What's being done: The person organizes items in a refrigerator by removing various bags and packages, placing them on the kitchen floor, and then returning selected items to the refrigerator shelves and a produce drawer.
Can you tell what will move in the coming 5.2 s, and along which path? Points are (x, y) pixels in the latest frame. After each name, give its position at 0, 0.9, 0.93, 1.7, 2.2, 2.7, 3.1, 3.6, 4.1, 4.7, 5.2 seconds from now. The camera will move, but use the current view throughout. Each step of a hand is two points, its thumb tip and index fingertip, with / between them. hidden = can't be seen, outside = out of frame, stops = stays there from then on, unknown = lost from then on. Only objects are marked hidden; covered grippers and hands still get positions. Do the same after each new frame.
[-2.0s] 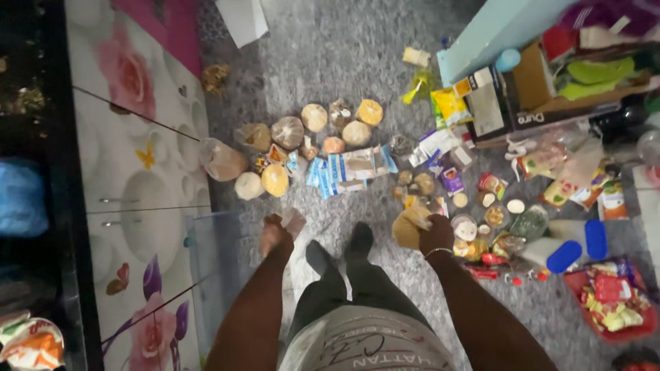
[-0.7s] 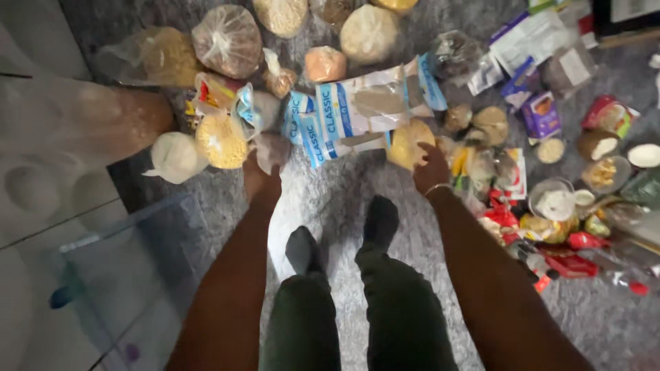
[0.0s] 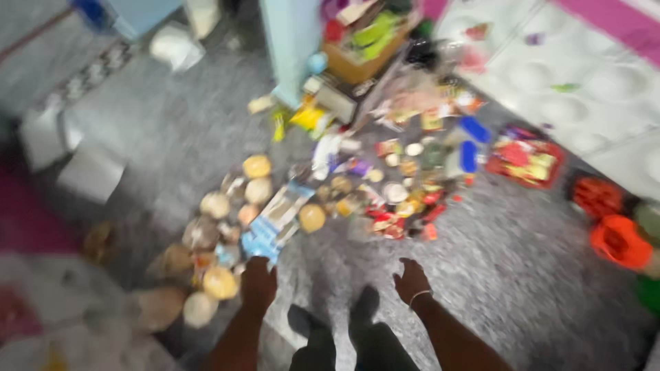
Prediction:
left hand: (277, 264)/(268, 255) (541, 293)/(542, 280) (546, 296)/(547, 284) outside outside outside outside outside outside outside outside
right hand: (392, 271)/(401, 252) outside outside outside outside outside outside outside outside outside outside

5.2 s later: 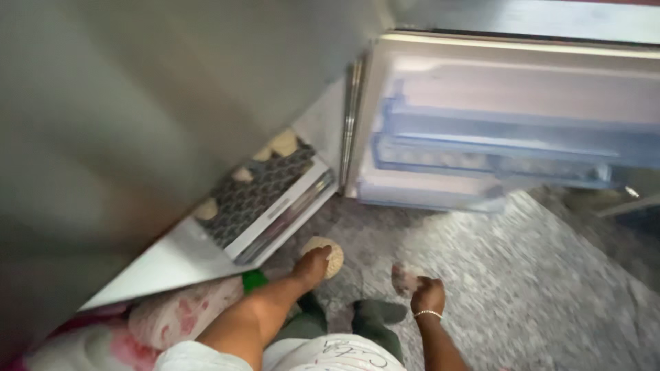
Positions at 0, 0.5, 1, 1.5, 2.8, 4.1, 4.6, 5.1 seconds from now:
bag of beige grains: (324, 257) (474, 266) (597, 280) outside outside outside stops
small clear bag with red print: (405, 279) (504, 347) outside outside outside outside outside hidden
left hand: (324, 257)/(327, 247) (469, 270)/(475, 268) (601, 285)/(608, 285) outside outside outside outside outside
right hand: (422, 281)/(419, 273) (514, 369)/(516, 356) outside outside outside outside outside outside

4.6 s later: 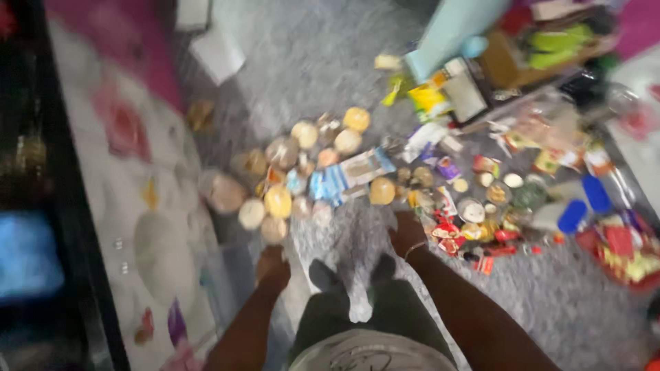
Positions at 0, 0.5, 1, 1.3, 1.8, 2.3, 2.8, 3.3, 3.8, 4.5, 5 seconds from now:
left hand: (288, 259)/(283, 247) (371, 253)/(373, 240) (549, 318)/(549, 308) (633, 368)/(642, 366) outside outside outside outside outside outside outside
right hand: (388, 227)/(395, 210) (504, 347)/(524, 344) outside outside outside outside outside outside outside outside outside

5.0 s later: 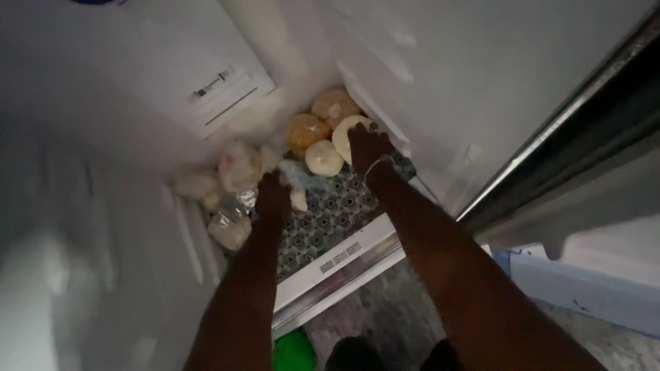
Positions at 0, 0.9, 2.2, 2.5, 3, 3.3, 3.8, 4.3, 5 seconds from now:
clear blue-printed bag with white contents: (296, 182) outside hidden hidden hidden hidden hidden outside outside
bag of cream-colored flour: (353, 137) outside hidden hidden hidden hidden hidden hidden hidden
left hand: (289, 190)/(279, 174) outside/(446, 360) unknown
right hand: (354, 153)/(348, 124) outside unknown

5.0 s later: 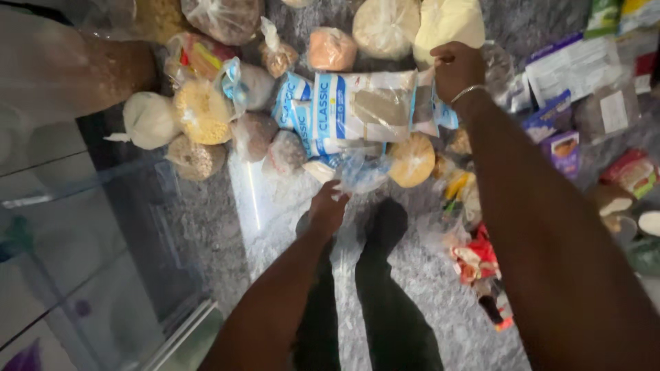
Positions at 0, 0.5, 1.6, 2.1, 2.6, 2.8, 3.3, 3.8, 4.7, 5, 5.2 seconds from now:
clear blue-printed bag with white contents: (356, 171) (356, 209) hidden hidden hidden hidden hidden hidden hidden hidden hidden
bag of cream-colored flour: (449, 28) (495, 28) hidden hidden hidden hidden hidden hidden hidden hidden hidden
left hand: (349, 193)/(339, 180) (322, 268)/(318, 245) outside outside outside outside outside outside outside outside outside
right hand: (442, 64)/(433, 59) (423, 312)/(448, 298) outside outside outside outside outside outside outside outside outside

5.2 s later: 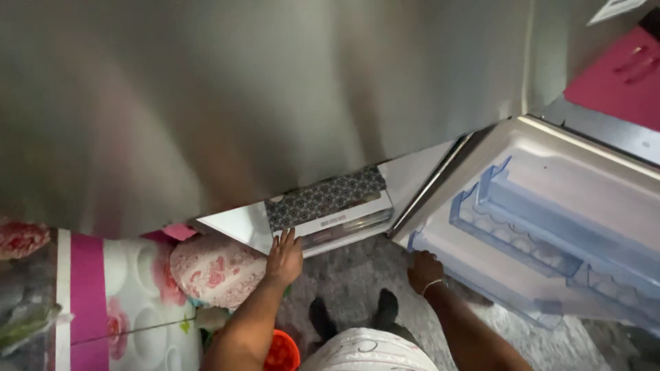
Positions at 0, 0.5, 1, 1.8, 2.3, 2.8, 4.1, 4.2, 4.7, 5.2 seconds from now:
small round white bag: hidden hidden hidden (350, 170) (346, 193) (371, 221) outside outside outside outside
small clear bag of off-white grains: (276, 192) (276, 192) (276, 192) (276, 192) (282, 186) (321, 233) outside outside outside outside
left hand: (298, 252)/(299, 237) (293, 251)/(298, 235) (334, 225)/(334, 210) (336, 188)/(331, 174) (280, 196)/(267, 184) (316, 244)/(317, 228) outside outside outside outside
right hand: (410, 268)/(416, 257) (396, 273)/(405, 254) (395, 261)/(401, 248) (354, 208)/(361, 193) (344, 203)/(345, 183) (364, 230)/(374, 215) outside outside outside outside

